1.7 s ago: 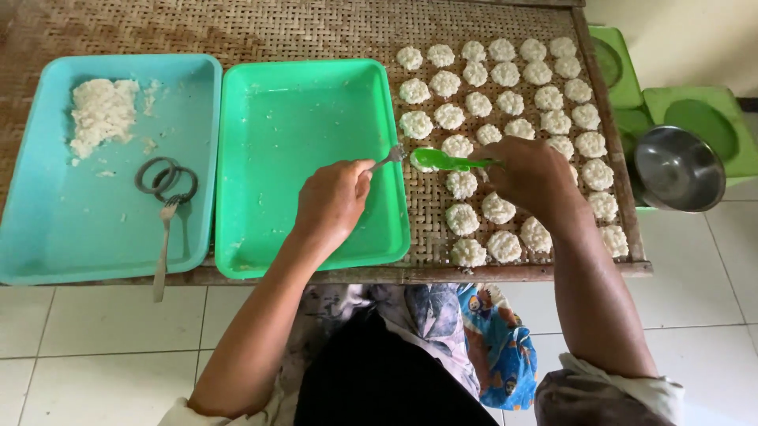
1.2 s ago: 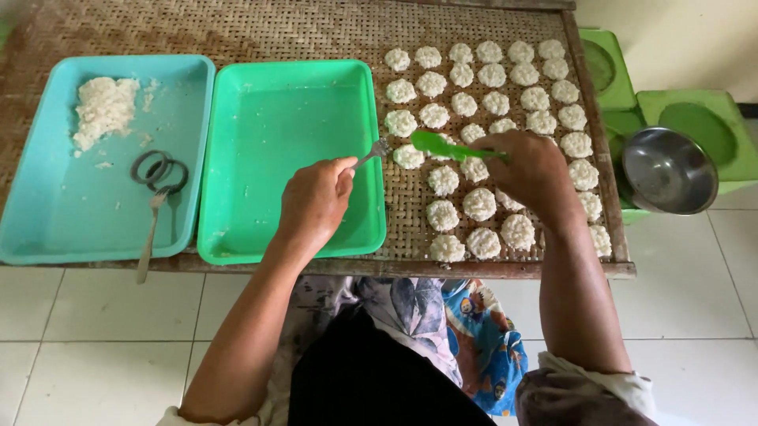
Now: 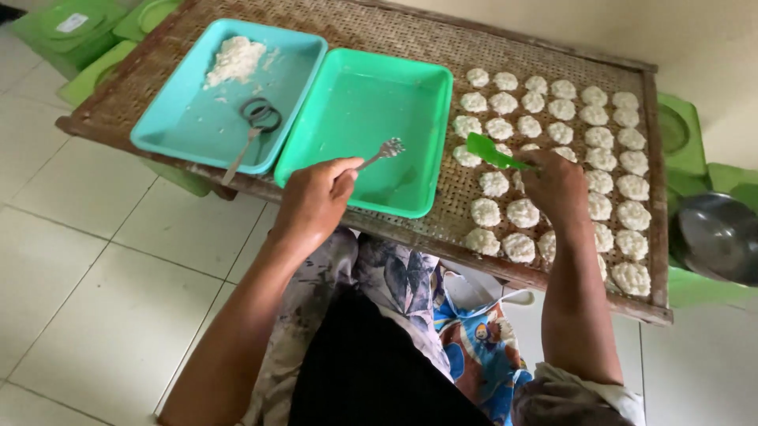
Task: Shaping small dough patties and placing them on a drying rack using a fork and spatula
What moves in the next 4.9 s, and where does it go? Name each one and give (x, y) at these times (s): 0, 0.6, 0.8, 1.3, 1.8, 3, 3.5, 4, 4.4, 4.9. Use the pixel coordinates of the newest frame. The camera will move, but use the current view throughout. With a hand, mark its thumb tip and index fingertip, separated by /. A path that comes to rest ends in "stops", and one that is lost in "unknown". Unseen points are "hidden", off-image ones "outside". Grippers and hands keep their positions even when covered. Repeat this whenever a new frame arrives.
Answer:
green plastic spatula: (502, 159) (369, 152) (357, 145) (349, 124) (360, 130) (275, 57) (277, 81) (219, 15) (186, 28) (203, 46)
metal fork: (368, 162) (336, 177) (336, 174) (370, 139) (354, 145) (264, 85) (266, 98) (211, 39) (179, 50) (197, 73)
left hand: (350, 177)/(364, 166) (324, 195)/(330, 166) (330, 191)/(340, 170) (337, 157)/(347, 157) (334, 160)/(342, 148) (262, 97)/(272, 93) (266, 104)/(274, 115) (221, 63)/(228, 68) (185, 63)/(200, 77) (193, 77)/(213, 91)
right hand: (524, 175)/(519, 160) (393, 194)/(395, 179) (371, 189)/(373, 181) (334, 163)/(336, 156) (334, 163)/(340, 153) (380, 223)/(379, 212) (405, 253)/(404, 242) (371, 189)/(365, 168) (265, 70)/(261, 73) (281, 111)/(276, 104)

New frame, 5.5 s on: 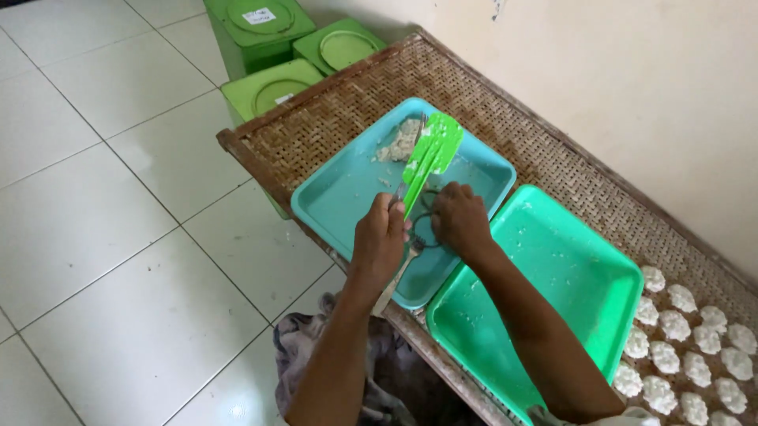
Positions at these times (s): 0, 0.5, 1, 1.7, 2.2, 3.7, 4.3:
green plastic spatula: (424, 166) (422, 181) (447, 208) (449, 215) (439, 224) (460, 221) (452, 217)
metal fork: (402, 189) (399, 203) (424, 218) (425, 226) (422, 231) (442, 220) (434, 215)
metal fork: (397, 278) (414, 326) (436, 325) (431, 323) (468, 264) (430, 244) (422, 240)
dark ring mold: (428, 231) (489, 297) (474, 307) stops
dark ring mold: (434, 202) (507, 274) (501, 300) (498, 314) hidden (491, 314) (508, 335)
left hand: (394, 203)/(400, 203) (393, 216)/(398, 221) (416, 234)/(417, 240) (417, 237)/(417, 242) (421, 244)/(423, 245) (435, 253)/(433, 241) (429, 248)/(429, 241)
right hand: (438, 217)/(441, 213) (500, 281)/(513, 285) (488, 311)/(499, 309) (444, 337)/(439, 325) (462, 269)/(452, 258) (488, 334)/(491, 325) (512, 355)/(513, 357)

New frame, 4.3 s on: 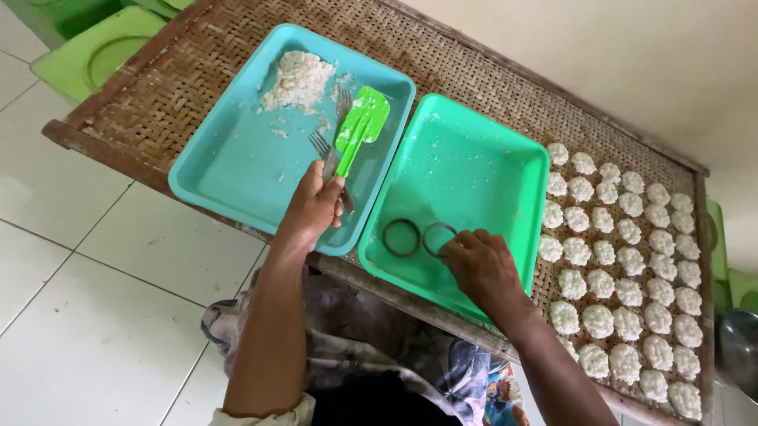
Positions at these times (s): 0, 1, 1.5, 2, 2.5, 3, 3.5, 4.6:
green plastic spatula: (354, 138) (370, 123) (374, 131) (409, 77) (323, 80) (308, 67) (321, 72) (270, 139)
metal fork: (335, 142) (348, 134) (363, 138) (302, 121) (244, 96) (224, 106) (215, 116) (183, 132)
metal fork: (334, 173) (339, 152) (331, 148) (271, 119) (233, 109) (219, 105) (212, 116) (174, 123)
left hand: (340, 178)/(340, 172) (347, 170)/(344, 159) (351, 173)/(348, 155) (295, 141)/(301, 127) (238, 128)/(241, 107) (221, 132)/(197, 87) (210, 138)/(182, 101) (178, 153)/(144, 116)
right hand: (446, 255)/(446, 258) (363, 194)/(369, 179) (379, 163)/(381, 161) (398, 86)/(403, 87) (340, 89)/(328, 72) (326, 72)/(310, 68) (337, 78)/(324, 68) (294, 141)/(280, 135)

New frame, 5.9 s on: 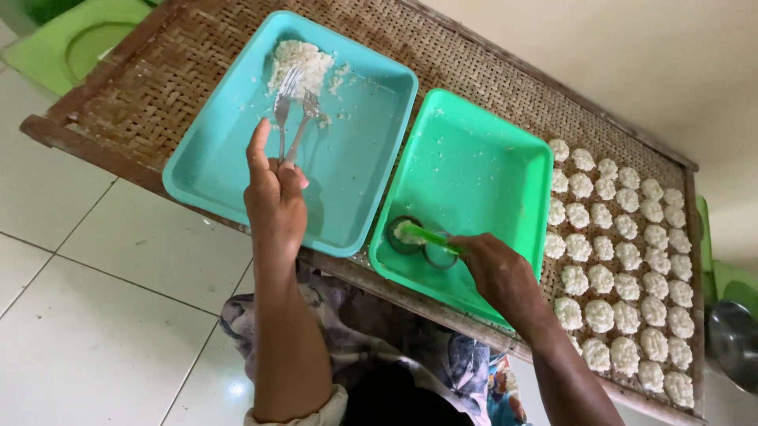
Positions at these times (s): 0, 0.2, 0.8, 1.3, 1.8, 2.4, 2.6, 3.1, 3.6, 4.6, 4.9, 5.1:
green plastic spatula: (438, 239) (442, 186) (320, 81) (371, 103) (331, 108) (297, 107) (305, 111) (492, 234) (484, 267) (492, 267) (495, 265) (483, 258)
metal fork: (297, 142) (248, 128) (247, 117) (239, 128) (235, 127) (228, 130) (222, 125) (349, 178) (440, 281) (431, 287) (424, 282) (395, 267)
metal fork: (282, 133) (234, 116) (234, 119) (226, 128) (223, 125) (215, 130) (208, 125) (333, 172) (428, 277) (417, 284) (405, 282) (376, 267)
small lump of white dough: hidden hidden hidden hidden hidden (262, 88) (270, 85) (453, 217) (452, 257) (454, 256) (454, 256) (444, 253)
left hand: (280, 170)/(261, 124) (240, 157)/(213, 110) (238, 152)/(211, 105) (231, 159)/(205, 113) (226, 155)/(203, 112) (220, 161)/(192, 115) (216, 159)/(181, 115) (327, 203)/(308, 158) (422, 306)/(420, 260) (407, 314)/(408, 277) (398, 312)/(398, 272) (372, 299)/(368, 258)
right hand: (462, 250)/(452, 241) (458, 204)/(449, 188) (340, 82)/(326, 77) (385, 103)/(386, 105) (340, 109)/(341, 111) (308, 111)/(300, 102) (319, 114)/(313, 106) (501, 243)/(494, 226) (500, 276)/(495, 265) (504, 275)/(497, 264) (505, 274)/(500, 261) (498, 263)/(490, 252)

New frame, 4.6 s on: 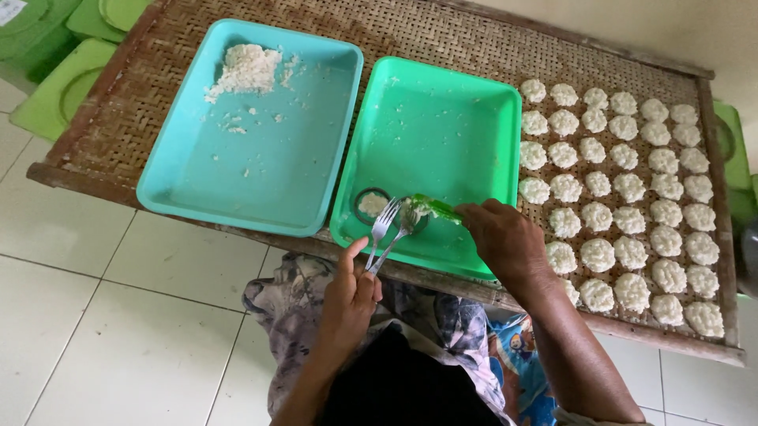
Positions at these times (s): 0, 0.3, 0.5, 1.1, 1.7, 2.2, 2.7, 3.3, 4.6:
green plastic spatula: (450, 213) (452, 210) (438, 206) (337, 111) (326, 122) stops
metal fork: (390, 246) (378, 243) (344, 234) (299, 212) (380, 209) (445, 247) (486, 217) (482, 220) (459, 226)
metal fork: (374, 246) (359, 246) (325, 238) (283, 220) (352, 220) (378, 235) (348, 230) (334, 224) (350, 211)
left hand: (367, 276)/(366, 241) (355, 276)/(352, 238) (324, 268)/(317, 231) (288, 253)/(283, 228) (348, 253)/(345, 226) (375, 259)/(375, 238) (334, 247)/(338, 239) (314, 248)/(320, 224) (324, 229)/(322, 219)
right hand: (466, 219)/(459, 208) (467, 217)/(461, 205) (454, 207)/(447, 199) (345, 111)/(347, 107) (378, 244)/(359, 234) (440, 241)/(436, 243) (514, 223)/(510, 221) (503, 230)/(504, 222) (461, 233)/(457, 224)

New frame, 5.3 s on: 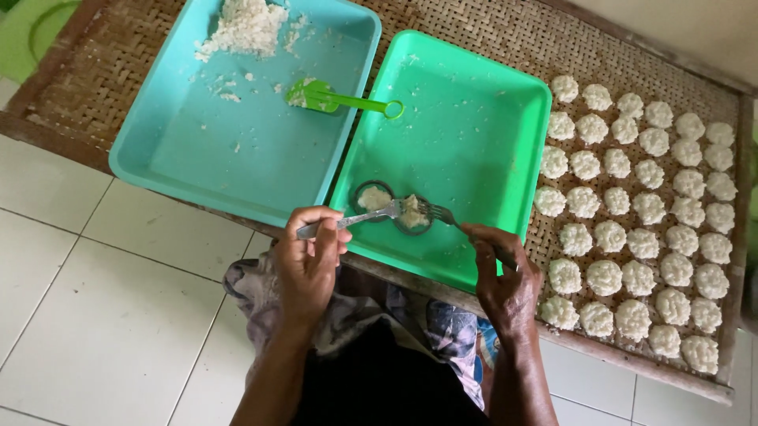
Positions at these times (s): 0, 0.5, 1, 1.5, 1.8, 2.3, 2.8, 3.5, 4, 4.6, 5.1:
metal fork: (471, 233) (470, 227) (475, 228) (475, 235) (480, 228) (476, 224) (460, 229) (466, 231) (463, 224) (471, 227) (483, 223)
metal fork: (351, 220) (364, 221) (369, 228) (369, 241) (367, 238) (365, 233) (362, 237) (358, 241) (362, 239) (362, 239) (374, 245)
left hand: (332, 222)/(340, 219) (345, 225)/(363, 219) (347, 231)/(364, 223) (348, 241)/(367, 237) (344, 240)/(364, 235) (341, 238)/(360, 232) (336, 244)/(356, 235) (332, 249)/(353, 241) (337, 246)/(358, 239) (337, 247)/(357, 240) (348, 246)/(370, 241)
right hand: (484, 236)/(478, 233) (475, 236)/(467, 233) (483, 236)/(474, 233) (493, 239)/(481, 237) (498, 237)/(485, 235) (488, 227)/(475, 225) (465, 234)/(454, 229) (477, 233)/(465, 231) (474, 230)/(462, 227) (495, 222)/(489, 212) (496, 220)/(492, 208)

